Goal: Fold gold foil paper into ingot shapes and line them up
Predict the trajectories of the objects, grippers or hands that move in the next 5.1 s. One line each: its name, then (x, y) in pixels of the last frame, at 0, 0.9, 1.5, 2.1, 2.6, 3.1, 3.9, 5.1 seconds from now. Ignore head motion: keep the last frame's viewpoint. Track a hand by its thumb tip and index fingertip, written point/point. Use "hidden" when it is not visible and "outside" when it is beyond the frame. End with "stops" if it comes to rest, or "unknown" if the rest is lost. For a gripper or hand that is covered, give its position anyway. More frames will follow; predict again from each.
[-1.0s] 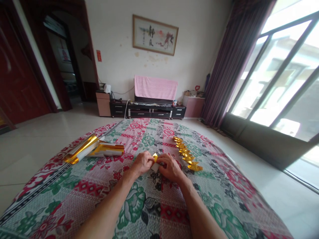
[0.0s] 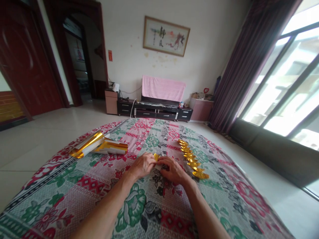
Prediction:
right hand: (163, 170)/(156, 165) (162, 170)/(157, 166) (161, 164)/(157, 167) (160, 163)/(158, 166) (161, 163)/(158, 165) (160, 163)/(158, 165) (161, 163)/(158, 162) (158, 162)/(158, 162)

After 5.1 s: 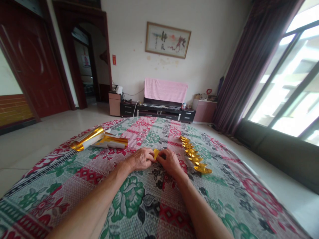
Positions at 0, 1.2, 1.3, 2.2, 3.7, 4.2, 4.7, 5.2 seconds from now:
small folded gold foil paper: (156, 154) (156, 156) (155, 158) (156, 159) (159, 156) (156, 156) (159, 156) (162, 157)
left hand: (150, 161)/(157, 164) (149, 159)/(158, 160) (148, 159)/(157, 159) (151, 160)/(156, 156) (156, 158)/(156, 157) (155, 158)/(157, 157) (155, 159)/(160, 160) (156, 158)/(160, 161)
right hand: (158, 157)/(158, 157) (162, 157)/(158, 156) (162, 157)/(158, 156) (160, 162)/(158, 154) (164, 159)/(162, 156) (160, 159)/(157, 156) (161, 160)/(158, 156) (169, 163)/(162, 156)

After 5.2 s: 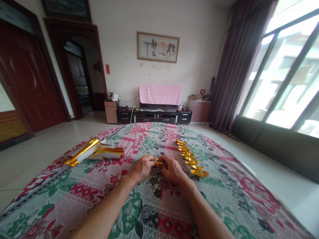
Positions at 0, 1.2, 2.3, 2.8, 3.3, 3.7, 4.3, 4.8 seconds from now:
left hand: (153, 165)/(157, 167) (152, 162)/(153, 166) stops
right hand: (166, 169)/(159, 162) (163, 166)/(156, 166) (162, 163)/(158, 166) (162, 162)/(160, 166) (166, 164)/(159, 163) (161, 162)/(158, 165) stops

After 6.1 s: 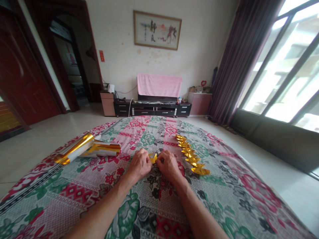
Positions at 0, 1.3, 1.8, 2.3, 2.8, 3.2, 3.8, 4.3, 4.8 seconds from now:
left hand: (146, 159)/(148, 162) (143, 157)/(149, 156) (147, 158)/(151, 159) (146, 157)/(151, 160) (145, 160)/(152, 160) (147, 159)/(153, 160) (150, 161)/(153, 162) (150, 161)/(152, 162) (151, 164)/(152, 162)
right hand: (160, 160)/(159, 162) (158, 159)/(156, 160) (160, 157)/(159, 154) (156, 160)/(155, 161) (157, 158)/(153, 160) (157, 164)/(152, 163) (160, 168)/(153, 167) (157, 165)/(153, 167) (160, 166)/(152, 163)

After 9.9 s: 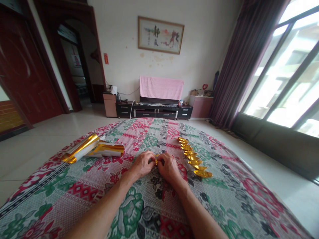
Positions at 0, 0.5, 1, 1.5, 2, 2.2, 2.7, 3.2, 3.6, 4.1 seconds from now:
left hand: (154, 162)/(156, 162) (154, 162)/(155, 162) (153, 162)/(155, 162) (154, 162)/(156, 162) (153, 163)/(156, 162) (153, 162)/(155, 162) (153, 164)/(156, 164) (152, 165)/(158, 166) stops
right hand: (161, 161)/(158, 163) (161, 161)/(159, 164) (161, 161)/(159, 162) (159, 162)/(156, 163) (159, 160)/(156, 162) (160, 161)/(156, 162) (162, 158)/(157, 155) (163, 160)/(160, 162) stops

